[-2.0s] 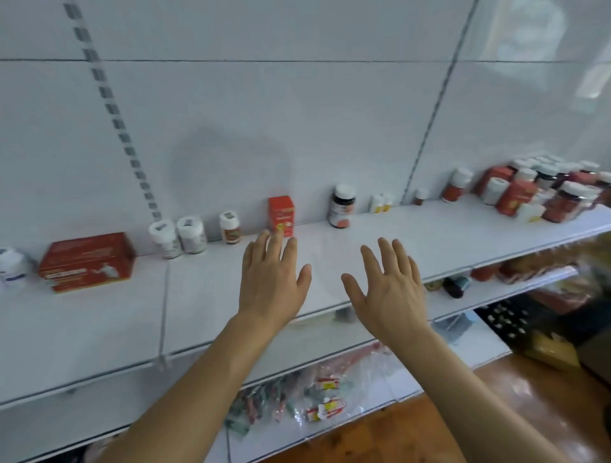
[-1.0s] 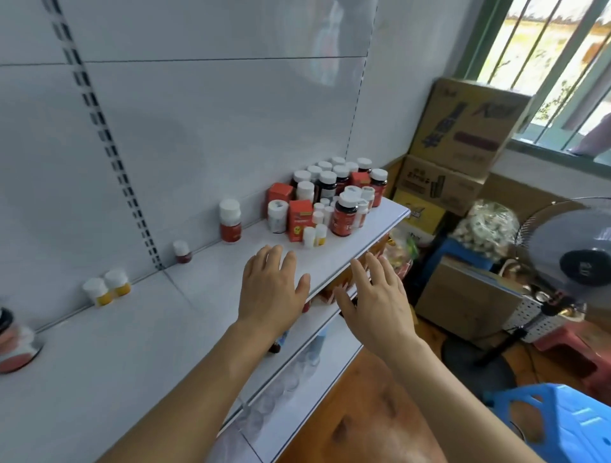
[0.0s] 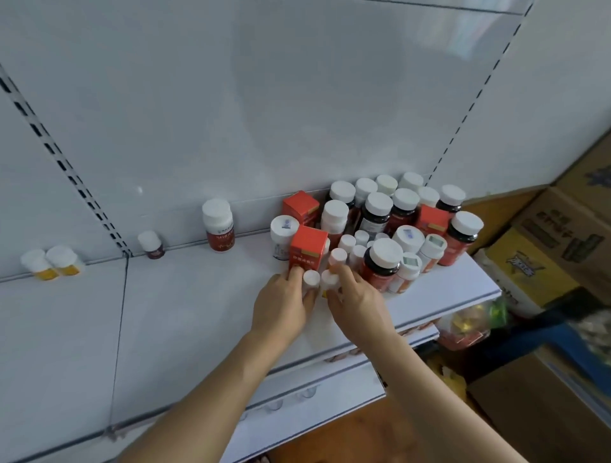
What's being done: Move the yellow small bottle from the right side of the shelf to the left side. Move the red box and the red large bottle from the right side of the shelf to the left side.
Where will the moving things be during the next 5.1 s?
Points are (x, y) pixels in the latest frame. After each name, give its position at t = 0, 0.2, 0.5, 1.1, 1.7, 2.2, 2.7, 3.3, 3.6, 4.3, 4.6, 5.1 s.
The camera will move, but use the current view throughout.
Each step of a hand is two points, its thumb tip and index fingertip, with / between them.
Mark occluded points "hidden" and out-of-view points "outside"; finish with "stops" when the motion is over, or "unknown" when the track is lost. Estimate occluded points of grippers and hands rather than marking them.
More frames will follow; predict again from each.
small white bottle with yellow label: (311, 282) (307, 283) (309, 281) (205, 326) outside (22, 298) (40, 280) (35, 279) stops
small white bottle with yellow label: (328, 282) (327, 282) (331, 277) (230, 317) (1, 347) (59, 288) (71, 276) (59, 275) stops
left hand: (316, 285)/(303, 281) (314, 282)/(306, 280) (304, 274)/(306, 263) (205, 330)/(191, 300) outside (24, 304)/(19, 292) (36, 288)/(35, 281) (35, 288)/(23, 274) (14, 281)/(8, 261) (282, 315)/(268, 287) (304, 297)/(295, 264) (316, 260)/(315, 225)
right hand: (331, 295)/(332, 268) (326, 290)/(331, 268) (332, 283)/(331, 254) (237, 320)/(225, 291) (5, 353)/outside (59, 296)/(56, 282) (74, 283)/(69, 269) (61, 279)/(75, 262) (68, 286)/(89, 256) (331, 321)/(347, 284) (386, 292)/(399, 259) (384, 282)/(382, 247)

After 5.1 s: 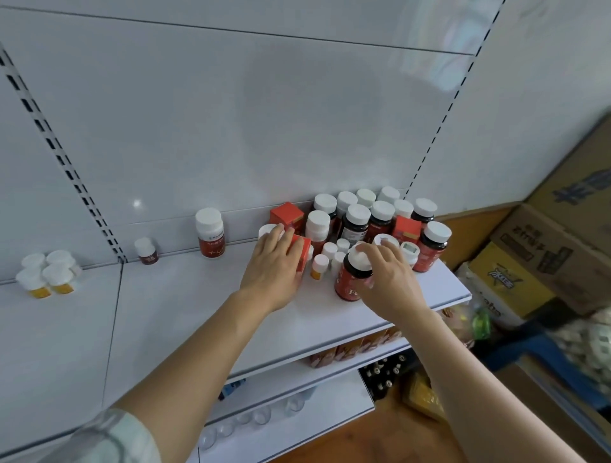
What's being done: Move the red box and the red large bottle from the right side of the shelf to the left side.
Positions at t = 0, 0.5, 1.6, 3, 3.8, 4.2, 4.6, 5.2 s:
small red box: (303, 254) (302, 264) (69, 401) outside outside outside outside outside
large red Fe bottle with white cap: (353, 274) (350, 266) (138, 350) outside outside outside outside outside
left hand: (299, 264)/(298, 232) (309, 263)/(301, 241) outside/(12, 385) outside outside outside outside outside
right hand: (361, 284)/(359, 252) (357, 273)/(359, 235) (126, 347)/(130, 327) outside outside outside outside outside

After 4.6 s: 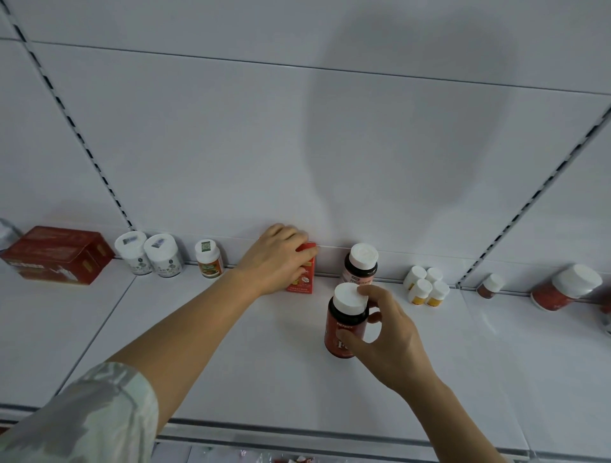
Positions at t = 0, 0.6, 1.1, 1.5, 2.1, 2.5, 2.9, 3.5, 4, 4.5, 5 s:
large red Fe bottle with white cap: (346, 321) (350, 319) (356, 326) (354, 327) (356, 328) (305, 333) (44, 430) outside outside outside outside
left hand: (301, 270)/(312, 247) (296, 271)/(299, 248) (291, 275)/(292, 253) (290, 278)/(309, 248) (307, 274)/(311, 236) (253, 283)/(241, 253) (68, 358)/(67, 312) outside outside outside outside
right hand: (343, 335)/(358, 292) (347, 332)/(361, 290) (349, 339)/(364, 295) (348, 339)/(362, 296) (349, 335)/(362, 292) (309, 334)/(322, 289) (150, 380)/(158, 326) outside outside outside outside

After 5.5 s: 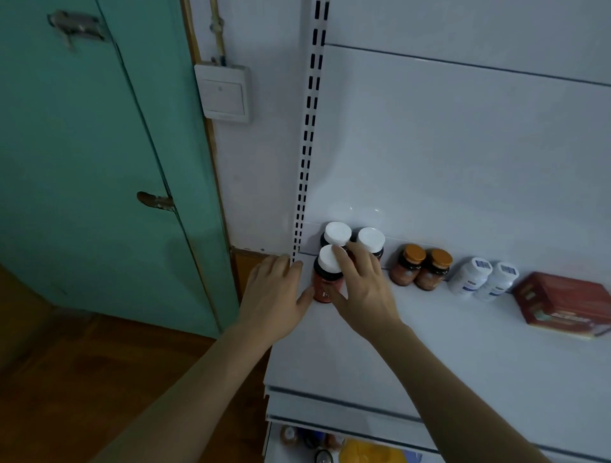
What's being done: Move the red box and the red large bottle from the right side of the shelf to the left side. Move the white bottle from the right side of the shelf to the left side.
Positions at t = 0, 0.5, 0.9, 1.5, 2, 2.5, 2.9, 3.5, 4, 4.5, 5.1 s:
left hand: (312, 285)/(298, 260) (385, 295)/(372, 255) outside outside outside outside outside outside outside outside outside
right hand: (333, 286)/(339, 251) (429, 319)/(451, 289) outside outside outside outside outside outside outside outside outside

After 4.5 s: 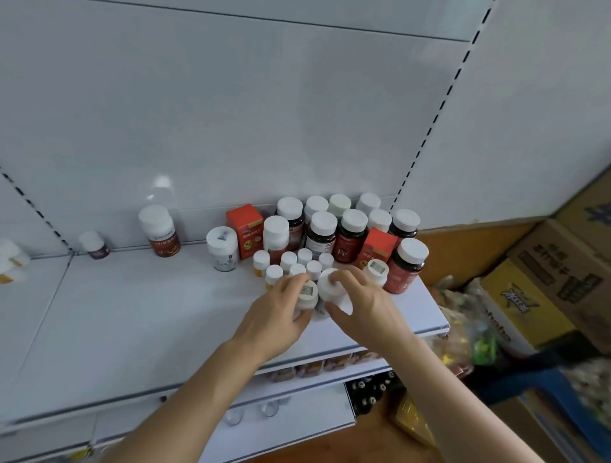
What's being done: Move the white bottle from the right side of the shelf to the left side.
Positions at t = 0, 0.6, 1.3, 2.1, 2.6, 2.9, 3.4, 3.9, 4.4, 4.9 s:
white bottle with orange and green label: (306, 296) (278, 292) (132, 366) outside outside outside outside outside outside outside
wide white bottle with grey label: (333, 289) (314, 285) (179, 348) outside outside outside outside outside outside outside
left hand: (313, 308)/(312, 275) (266, 287)/(266, 265) (133, 360)/(123, 327) outside outside outside outside outside outside outside
right hand: (330, 304)/(334, 282) (326, 277)/(325, 258) (155, 344)/(170, 289) outside outside outside outside outside outside outside

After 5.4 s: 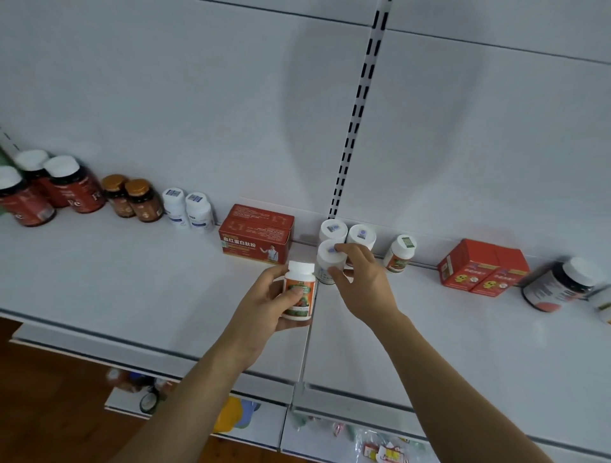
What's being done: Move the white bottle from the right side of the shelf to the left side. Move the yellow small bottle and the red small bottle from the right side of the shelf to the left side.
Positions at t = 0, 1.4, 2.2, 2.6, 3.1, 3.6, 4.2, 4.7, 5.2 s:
white bottle with orange and green label: (299, 290) (425, 290) (419, 260) (424, 260) (427, 261) (427, 261) hidden hidden hidden
left hand: (298, 287)/(297, 267) (413, 302)/(414, 272) (403, 286)/(384, 266) (405, 293)/(394, 267) (528, 345)/(510, 294) outside outside outside outside
right hand: (331, 271)/(335, 251) (442, 281)/(445, 272) (434, 253)/(431, 250) (448, 259)/(444, 259) (580, 355)/(598, 331) outside outside outside outside

